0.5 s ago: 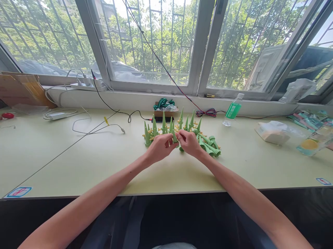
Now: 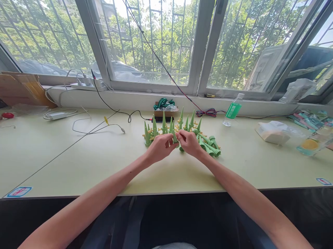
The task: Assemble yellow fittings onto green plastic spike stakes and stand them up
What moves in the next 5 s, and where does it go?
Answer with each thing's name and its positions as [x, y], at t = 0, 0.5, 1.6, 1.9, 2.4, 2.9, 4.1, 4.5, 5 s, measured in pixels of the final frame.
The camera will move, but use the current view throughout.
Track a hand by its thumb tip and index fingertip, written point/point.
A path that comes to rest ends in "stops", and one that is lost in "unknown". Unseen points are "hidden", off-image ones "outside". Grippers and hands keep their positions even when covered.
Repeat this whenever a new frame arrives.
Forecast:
left hand: [177, 144]/[172, 146] [178, 147]/[173, 146] [177, 143]/[174, 144] [177, 144]/[174, 144] [176, 138]/[169, 146] [175, 138]/[169, 147] [177, 144]/[176, 145] stops

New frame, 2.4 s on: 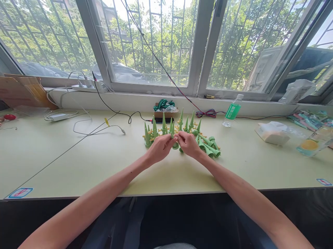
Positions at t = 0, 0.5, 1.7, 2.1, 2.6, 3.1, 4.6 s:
left hand: [176, 139]/[169, 147] [175, 139]/[169, 147] [177, 145]/[176, 145] stops

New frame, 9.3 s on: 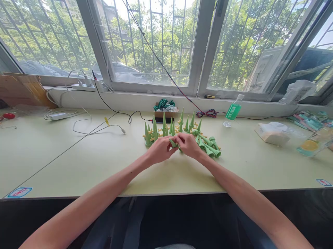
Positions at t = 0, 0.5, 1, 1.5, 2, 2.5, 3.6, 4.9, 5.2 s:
green plastic spike stake: [173, 143] [173, 143] [173, 144] [173, 143] [173, 143] [173, 144] [173, 140] [173, 135] [173, 135]
left hand: [177, 148]/[176, 148] [177, 148]/[177, 148] [177, 148]/[177, 148] [177, 148]/[176, 149] [177, 147]/[177, 149] [177, 148]/[176, 148] [177, 144]/[176, 141] [177, 141]/[169, 143] [177, 141]/[171, 143]

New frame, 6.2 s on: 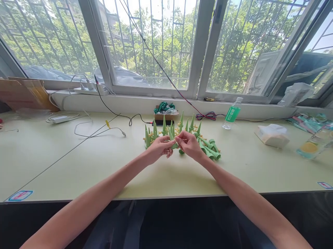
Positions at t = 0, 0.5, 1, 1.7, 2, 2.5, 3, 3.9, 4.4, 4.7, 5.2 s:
left hand: [177, 142]/[171, 144] [177, 139]/[171, 143] [177, 144]/[174, 139] [175, 145]/[174, 141] [175, 146]/[174, 141] [173, 146]/[174, 140] [173, 148]/[175, 138] [174, 146]/[175, 140] [174, 147]/[175, 139] [174, 147]/[175, 139] [173, 150]/[174, 146]
right hand: [175, 138]/[179, 142] [175, 137]/[178, 142] [172, 139]/[177, 146] [173, 140]/[177, 149] [173, 140]/[176, 149] [170, 143]/[174, 153] [172, 145]/[176, 156] [172, 143]/[175, 154] [171, 142]/[173, 152] [170, 144]/[175, 153] [171, 146]/[176, 156]

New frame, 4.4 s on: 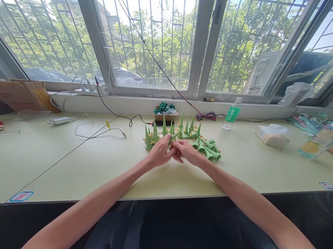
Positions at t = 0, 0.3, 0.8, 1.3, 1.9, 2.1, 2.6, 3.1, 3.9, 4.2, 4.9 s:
left hand: [174, 147]/[175, 140] [174, 148]/[176, 139] [173, 150]/[175, 147] [174, 150]/[173, 147] [174, 147]/[174, 140] [174, 147]/[175, 141] [175, 151]/[172, 150] [174, 147]/[175, 143] [175, 150]/[173, 149] [174, 148]/[174, 146] [175, 149]/[175, 145]

